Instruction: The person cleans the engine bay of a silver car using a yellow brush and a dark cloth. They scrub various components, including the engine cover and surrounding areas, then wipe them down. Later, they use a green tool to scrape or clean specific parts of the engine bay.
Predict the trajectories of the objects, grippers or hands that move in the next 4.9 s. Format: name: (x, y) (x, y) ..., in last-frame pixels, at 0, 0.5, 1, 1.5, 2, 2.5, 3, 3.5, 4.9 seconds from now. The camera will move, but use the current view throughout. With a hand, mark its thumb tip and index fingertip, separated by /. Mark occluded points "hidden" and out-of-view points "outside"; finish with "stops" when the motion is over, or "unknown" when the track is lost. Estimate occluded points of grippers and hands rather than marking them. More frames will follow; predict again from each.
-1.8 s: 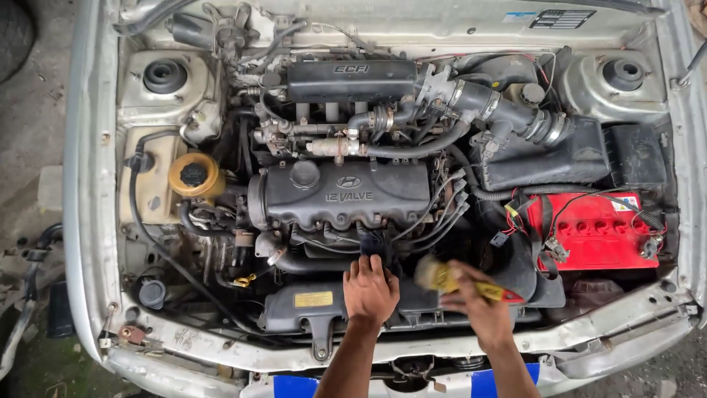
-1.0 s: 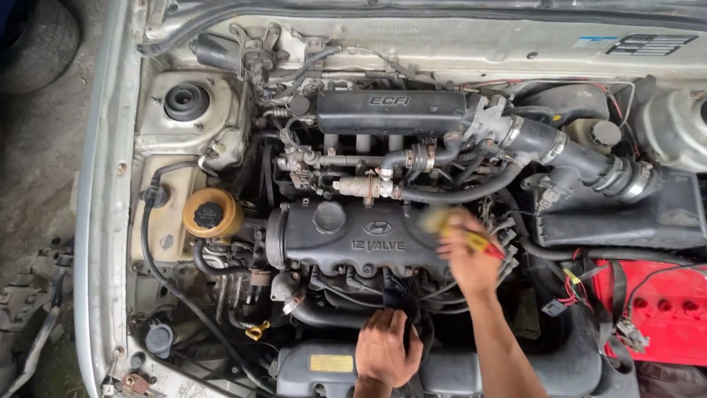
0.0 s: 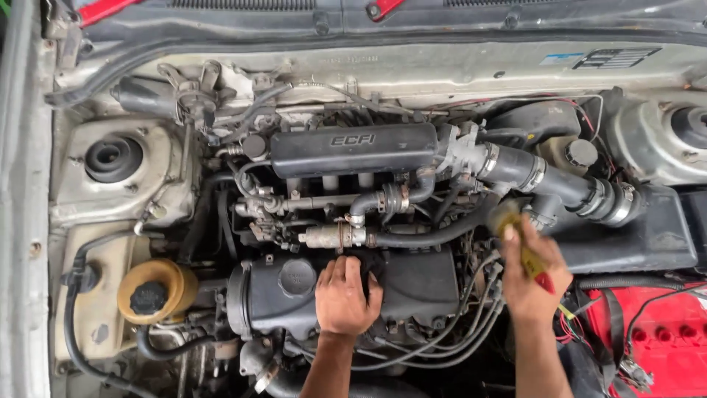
yellow brush with red tip: (524, 247) (492, 231) (440, 255) (400, 247) (380, 242) (346, 233) (286, 221) (267, 231) (403, 264)
dark cloth: (367, 263) (366, 260) (363, 261) (366, 269) (360, 271) hidden hidden hidden (303, 211)
left hand: (369, 279)/(359, 274) (370, 279)/(358, 271) (369, 279)/(357, 273) (371, 282)/(354, 266) (365, 278)/(352, 270) (372, 283)/(346, 251) (365, 291)/(354, 267) (358, 284)/(347, 264) (302, 214)/(299, 223)
right hand: (507, 237)/(519, 223) (499, 234)/(490, 224) (414, 250)/(410, 253) (374, 243)/(373, 231) (357, 236)/(354, 222) (326, 239)/(322, 230) (282, 226)/(268, 214) (253, 231)/(243, 228) (392, 264)/(399, 262)

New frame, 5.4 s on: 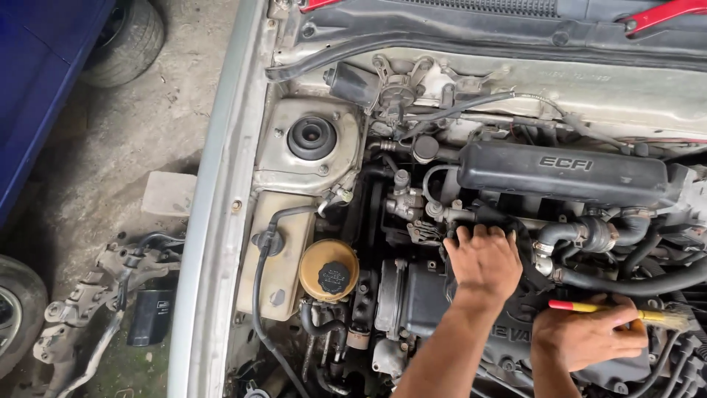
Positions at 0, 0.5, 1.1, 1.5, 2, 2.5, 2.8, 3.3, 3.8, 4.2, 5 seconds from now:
yellow brush with red tip: (619, 313) (619, 311) (615, 312) (612, 313) (609, 304) (549, 266) (409, 88) (344, 84) (347, 51) (336, 89) (356, 87)
dark cloth: (503, 224) (508, 230) (482, 244) (274, 166) (278, 158) (283, 154) stops
left hand: (515, 236)/(498, 254) (513, 251)/(498, 248) (447, 266)/(450, 251) (265, 153)/(257, 158) (267, 172)/(265, 154) (274, 169)/(273, 152) stops
right hand: (601, 305)/(614, 307) (599, 306)/(614, 307) (599, 304)/(609, 306) (594, 299)/(607, 307) (592, 280)/(602, 295) (544, 267)/(574, 259) (394, 83)/(389, 65) (338, 76)/(337, 60) (329, 64)/(324, 44) (330, 89)/(320, 77) (341, 83)/(349, 66)

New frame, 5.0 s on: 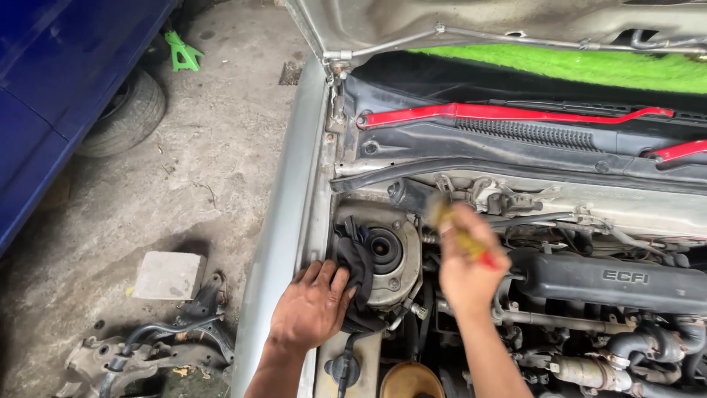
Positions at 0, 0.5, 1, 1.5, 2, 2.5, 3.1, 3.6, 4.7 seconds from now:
yellow brush with red tip: (461, 233) (504, 216) (467, 205) (448, 207) (461, 233) (441, 261) (599, 268) (587, 262) (588, 260)
dark cloth: (356, 274) (357, 278) (355, 271) (357, 278) (358, 278) (355, 278) (361, 282) (449, 186) (455, 195)
left hand: (352, 297)/(346, 271) (352, 299)/(347, 272) (353, 293)/(347, 269) (353, 295)/(347, 270) (353, 293)/(348, 272) (353, 295)/(346, 272) (356, 300)/(349, 272) (435, 227)/(443, 207) (461, 214)/(445, 208)
right hand: (444, 227)/(452, 213) (489, 203)/(498, 196) (456, 193)/(457, 195) (442, 187)/(441, 192) (442, 222)/(444, 212) (433, 251)/(435, 237) (579, 254)/(583, 260) (570, 253)/(577, 260) (571, 254)/(579, 261)

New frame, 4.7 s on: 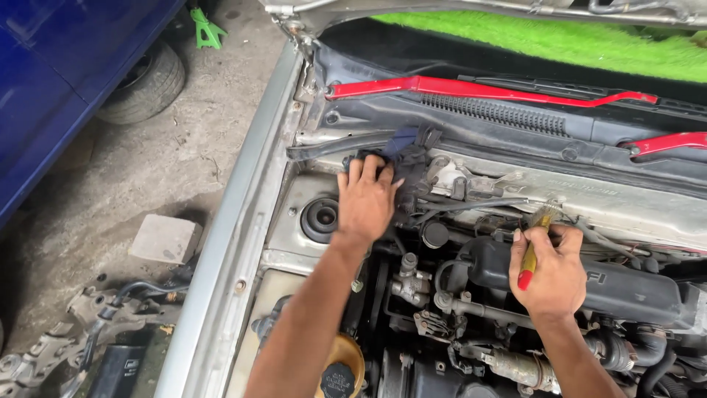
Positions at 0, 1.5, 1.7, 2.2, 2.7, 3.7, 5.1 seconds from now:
yellow brush with red tip: (535, 245) (535, 244) (535, 247) (534, 248) (535, 247) (420, 191) (416, 225)
dark cloth: (402, 166) (473, 210) (478, 190) (543, 178) (411, 203) (288, 221) (290, 225)
left hand: (404, 185)/(393, 179) (443, 238)/(446, 212) (438, 217)/(441, 204) (512, 222)/(507, 209) (361, 231)/(369, 198) (286, 224)/(275, 218) (285, 225)/(275, 220)
right hand: (518, 237)/(526, 246) (522, 238)/(528, 243) (522, 238)/(527, 243) (521, 241)/(529, 244) (519, 239)/(526, 250) (422, 186)/(431, 170) (407, 215)/(404, 199)

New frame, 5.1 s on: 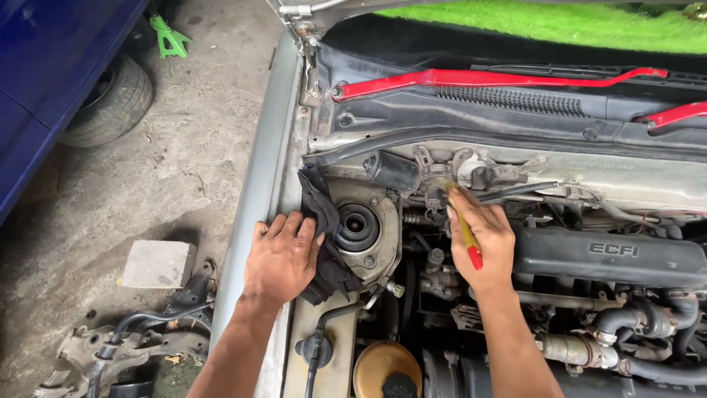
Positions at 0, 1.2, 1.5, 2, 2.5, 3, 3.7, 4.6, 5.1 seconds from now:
yellow brush with red tip: (462, 223) (453, 227) (460, 219) (536, 216) (536, 214) (533, 215) (580, 182) (537, 190) (548, 190)
dark cloth: (325, 238) (326, 238) (326, 239) (323, 238) (460, 179) (457, 178) (334, 233) stops
left hand: (322, 239)/(307, 235) (323, 238)/(308, 232) (323, 238)/(309, 233) (323, 239)/(310, 220) (435, 191)/(447, 177) (420, 199)/(417, 176) (329, 237)/(318, 227) stops
right hand: (450, 214)/(446, 198) (451, 215)/(450, 203) (454, 217)/(457, 209) (518, 209)/(534, 186) (516, 208)/(530, 185) (514, 210)/(528, 187) (549, 172)/(560, 150) (523, 191)/(511, 176) (539, 183)/(541, 180)

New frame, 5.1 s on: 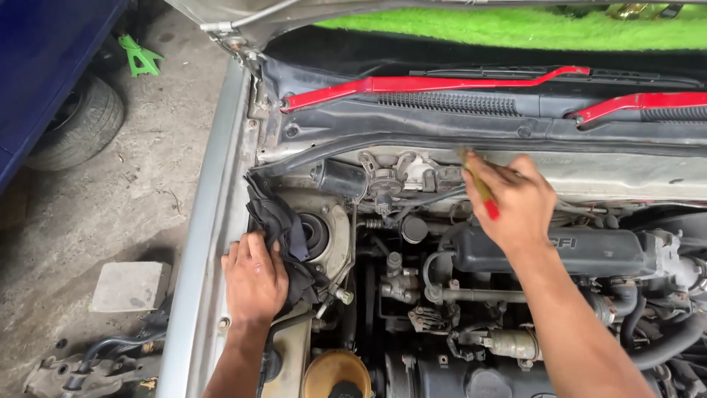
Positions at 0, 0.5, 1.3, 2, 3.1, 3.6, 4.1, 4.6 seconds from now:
yellow brush with red tip: (479, 186) (506, 217) (506, 213) (506, 215) (584, 264) outside outside outside
dark cloth: (283, 241) (285, 240) (460, 171) (472, 170) (511, 250) outside outside outside
left hand: (275, 245)/(265, 239) (277, 246)/(267, 240) (437, 194)/(457, 180) (447, 183)/(466, 171) (508, 274)/(506, 243) outside outside outside
right hand: (471, 180)/(473, 177) (497, 205)/(510, 182) (496, 205)/(507, 181) (497, 206)/(508, 181) (578, 242)/(583, 217) outside outside outside

